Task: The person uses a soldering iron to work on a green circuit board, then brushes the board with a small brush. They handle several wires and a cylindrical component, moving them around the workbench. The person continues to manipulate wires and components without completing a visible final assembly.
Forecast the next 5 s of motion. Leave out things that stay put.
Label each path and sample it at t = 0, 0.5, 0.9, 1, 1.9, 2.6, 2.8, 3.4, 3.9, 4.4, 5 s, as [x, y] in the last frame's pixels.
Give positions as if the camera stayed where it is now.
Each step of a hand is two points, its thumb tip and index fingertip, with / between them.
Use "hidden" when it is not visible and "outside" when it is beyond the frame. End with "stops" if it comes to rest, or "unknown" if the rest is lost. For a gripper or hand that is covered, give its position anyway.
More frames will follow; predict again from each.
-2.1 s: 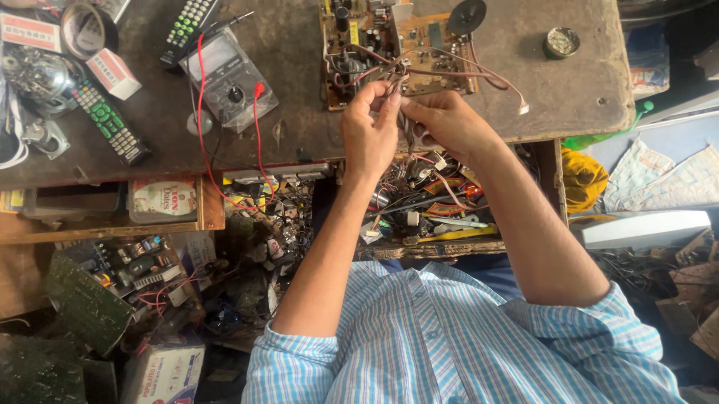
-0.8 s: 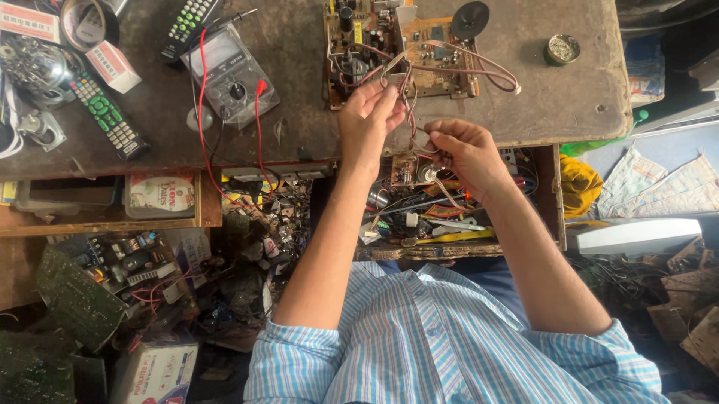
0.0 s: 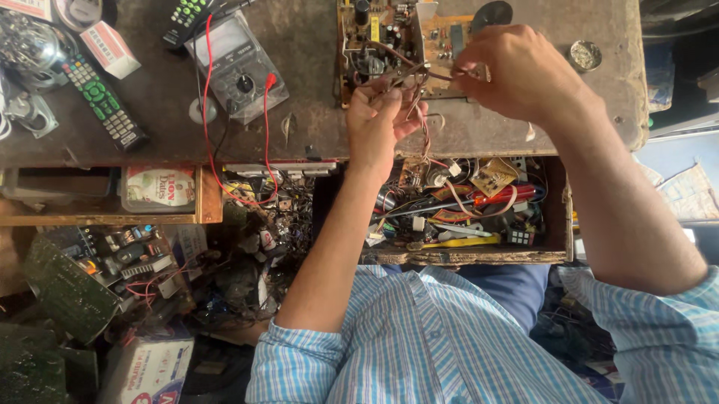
small circuit board with white round socket: [425, 175] [425, 175] [425, 175] [425, 175] [425, 175] [425, 175] [425, 175] [425, 175] [460, 185] [457, 189] [425, 208]
pale ribbon cable with white connector: [440, 76] [362, 136] [451, 144] [450, 139] [452, 143] [366, 62] [361, 91] [409, 34] [504, 179] [517, 217] [313, 131]
twisted bundle of thin wires: [420, 112] [395, 104] [417, 100] [417, 101] [429, 86] [451, 125] [452, 127] [448, 120] [441, 125] [450, 130] [438, 135]
left hand: [397, 92]/[390, 85] [446, 130]/[418, 96] [414, 113]/[421, 113] [412, 115]/[421, 113] [436, 87]/[436, 94] [438, 87]/[433, 85] [453, 112]/[435, 79] [442, 104]/[433, 80] [417, 93]/[412, 77] [453, 191]/[446, 161] [385, 187]/[391, 179]
right hand: [458, 77]/[457, 55] [387, 98]/[388, 68] [449, 116]/[448, 117] [440, 120]/[439, 118] [436, 123]/[438, 108] [445, 161]/[460, 159] [438, 158]/[458, 155] [456, 130]/[460, 124] [602, 211]/[560, 215] [574, 205]/[551, 206] [414, 217]/[446, 163]

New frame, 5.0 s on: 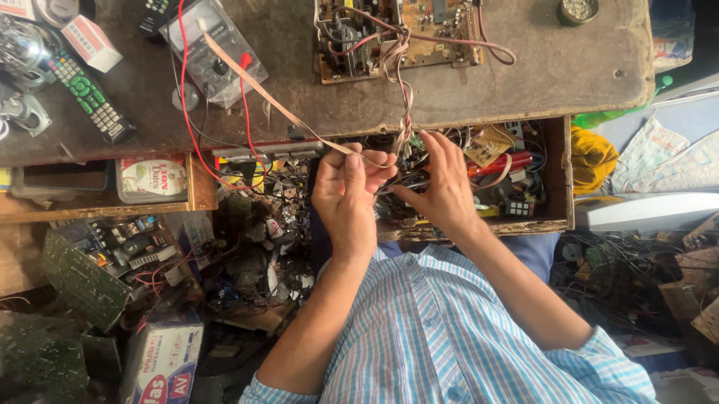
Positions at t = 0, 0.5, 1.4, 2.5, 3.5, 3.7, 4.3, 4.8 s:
small circuit board with white round socket: [407, 180] [474, 160] [411, 179] [349, 178] [376, 185] [368, 183] [328, 165] [408, 217]
pale ribbon cable with white connector: [275, 103] [260, 104] [379, 118] [477, 160] hidden hidden [473, 145] [230, 78]
twisted bundle of thin wires: [404, 99] [418, 92] [410, 90] [393, 92] [398, 101] [397, 94] [354, 88] [405, 97]
left hand: [355, 157]/[361, 149] [332, 147]/[298, 124] [407, 194]/[398, 137] [338, 177]/[363, 150] [340, 168]/[397, 140] [327, 159]/[392, 146] [336, 164]/[338, 134] [451, 213]/[435, 191]
right hand: [397, 191]/[424, 131] [474, 161]/[487, 128] [431, 206]/[435, 173] [546, 158]/[530, 155] [401, 151]/[409, 89] [404, 127]/[417, 93] [563, 181]/[564, 164] [293, 175]/[240, 171]

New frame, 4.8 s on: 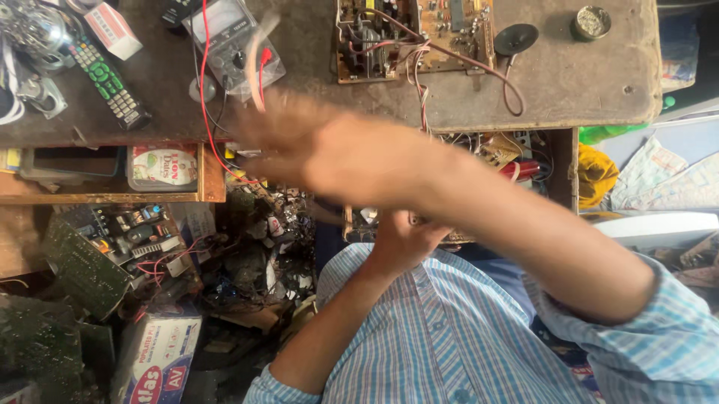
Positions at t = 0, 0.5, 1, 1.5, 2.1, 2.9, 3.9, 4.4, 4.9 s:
small circuit board with white round socket: [418, 218] [413, 194] [466, 201] [489, 185] [366, 151] [402, 172] [437, 155] stops
black suction cap on thick red cable: [515, 39] [515, 39] [515, 39] [515, 39] [515, 39] [515, 39] [523, 84] [489, 107] [401, 111]
pale ribbon cable with white connector: [256, 67] [419, 62] [394, 49] [462, 57] [441, 120] [528, 147] hidden hidden hidden
twisted bundle of thin wires: [422, 99] [412, 117] [424, 110] [436, 103] [388, 91] [405, 110] [406, 98] [414, 90] [425, 104]
left hand: [461, 216]/[447, 193] [445, 219]/[418, 168] [428, 212]/[443, 168] [459, 196]/[458, 142] [402, 181]/[392, 140] [408, 197]/[384, 156] [406, 84]/[409, 85] [421, 107]/[422, 97] [411, 139]/[388, 129]
right hand: [312, 167]/[260, 160] [512, 120]/[510, 118] [369, 138]/[379, 78] [355, 141]/[389, 79] [474, 180]/[462, 196] [548, 175]/[554, 172] [568, 110]/[575, 108] [560, 100]/[561, 101] [461, 89]/[455, 90]

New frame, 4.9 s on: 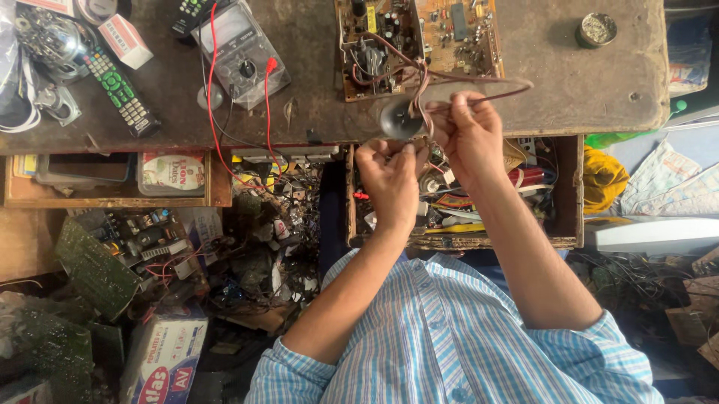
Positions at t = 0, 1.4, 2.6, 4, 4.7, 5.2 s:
small circuit board with white round socket: [434, 180] [471, 186] [449, 165] stops
black suction cap on thick red cable: [401, 119] hidden [395, 90] hidden hidden hidden
twisted bundle of thin wires: [425, 112] [453, 98] [433, 111] [430, 106] [431, 81] [431, 84]
right hand: [461, 97]/[454, 99] [472, 124]/[457, 127] [431, 72]/[423, 61] [512, 94]/[518, 87] [426, 75]/[424, 54] [425, 82]/[422, 64]

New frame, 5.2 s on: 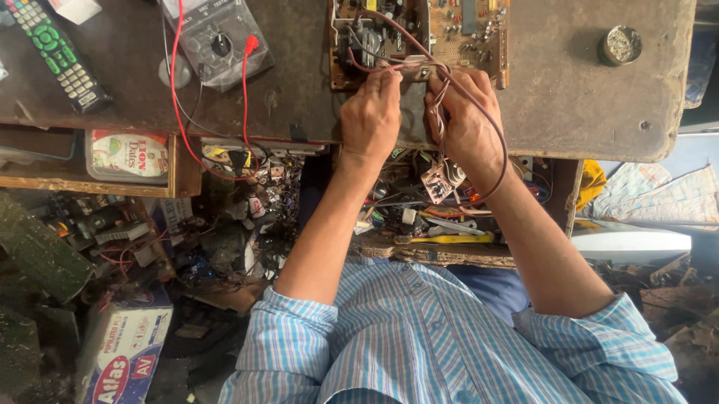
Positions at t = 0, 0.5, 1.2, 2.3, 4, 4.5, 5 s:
twisted bundle of thin wires: [438, 101] [436, 112] [445, 112] [452, 128] [433, 128] [430, 137] [428, 128]
left hand: [393, 79]/[390, 72] [368, 120]/[352, 97] [394, 62]/[412, 59] [363, 139]/[377, 113] unknown
right hand: [433, 100]/[432, 79] [449, 95]/[448, 80] [466, 72]/[472, 64] [540, 183]/[539, 170] [505, 209]/[510, 205] [502, 211]/[509, 207] [506, 219]/[512, 216]

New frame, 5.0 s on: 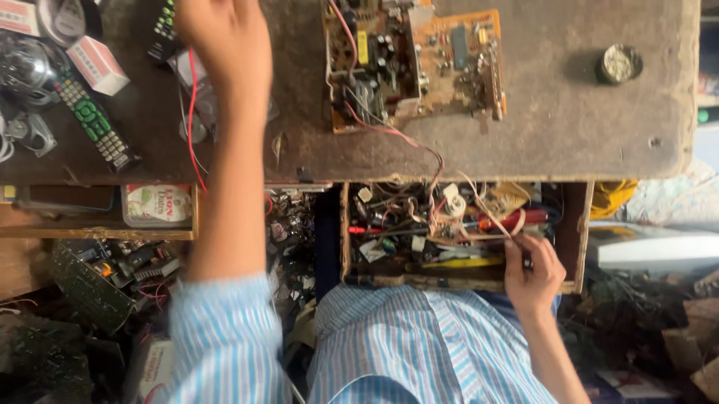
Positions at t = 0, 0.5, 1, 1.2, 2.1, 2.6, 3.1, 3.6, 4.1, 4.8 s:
small circuit board with white round socket: [449, 215] [449, 215] [447, 226] [443, 217] [420, 246] [425, 239] [421, 230] [445, 215] [468, 227] [487, 225]
twisted bundle of thin wires: [429, 154] [430, 181] [413, 194] [417, 196] [418, 212] [436, 202] [432, 201] [409, 189] [431, 207] [468, 203]
left hand: [251, 14]/[251, 12] [422, 202]/[409, 164] [392, 203]/[405, 190] [392, 196]/[408, 187] [416, 206]/[437, 204] [441, 197]/[440, 203] [421, 206]/[438, 199] [430, 218]/[420, 213] [444, 206]/[426, 209] [509, 223]/[508, 224]
right hand: [515, 240]/[520, 237] [547, 282]/[551, 272] [429, 284]/[439, 239] [423, 247]/[424, 223] [450, 252]/[477, 220] [502, 276]/[497, 267] [442, 239]/[445, 219] [488, 196]/[476, 199] [579, 254]/[589, 244] [534, 264]/[525, 246]

